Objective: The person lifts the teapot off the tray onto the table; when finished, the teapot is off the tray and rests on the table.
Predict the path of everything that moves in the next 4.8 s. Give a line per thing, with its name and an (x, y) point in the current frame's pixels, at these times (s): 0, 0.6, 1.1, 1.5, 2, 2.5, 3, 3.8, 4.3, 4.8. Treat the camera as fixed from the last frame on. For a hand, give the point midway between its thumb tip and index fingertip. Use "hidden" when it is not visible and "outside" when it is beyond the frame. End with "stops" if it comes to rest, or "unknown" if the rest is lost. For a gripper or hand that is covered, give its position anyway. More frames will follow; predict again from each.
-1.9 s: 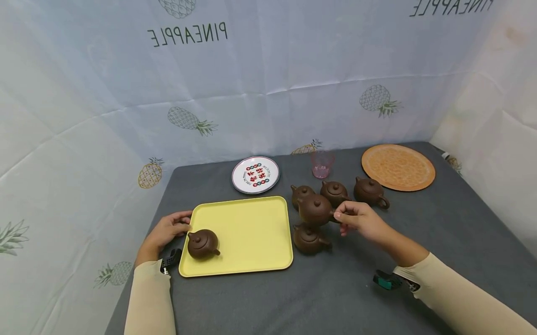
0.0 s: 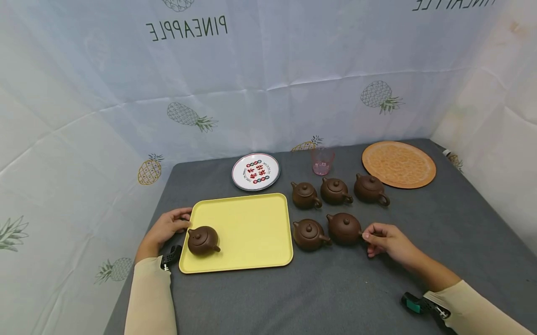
right hand: (365, 240) (365, 241) (366, 238) (369, 233) (336, 226) (267, 245) (228, 253) (211, 255) (209, 247) (208, 245)

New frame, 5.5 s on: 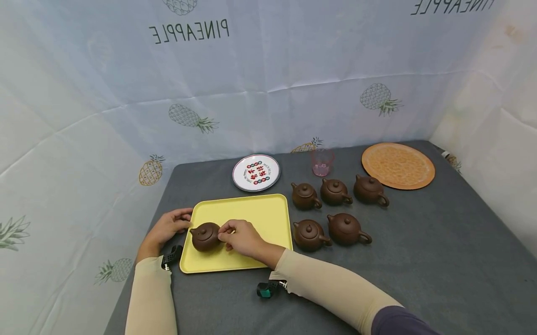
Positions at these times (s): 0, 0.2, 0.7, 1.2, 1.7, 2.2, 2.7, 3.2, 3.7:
brown clay teapot with ridged lid: (206, 237) (211, 233) (231, 227) (256, 214) (293, 205) (331, 203) (364, 208) (381, 216) (385, 226)
right hand: (216, 238) (222, 234) (243, 227) (271, 215) (311, 206) (352, 205) (387, 214) (406, 224) (409, 233)

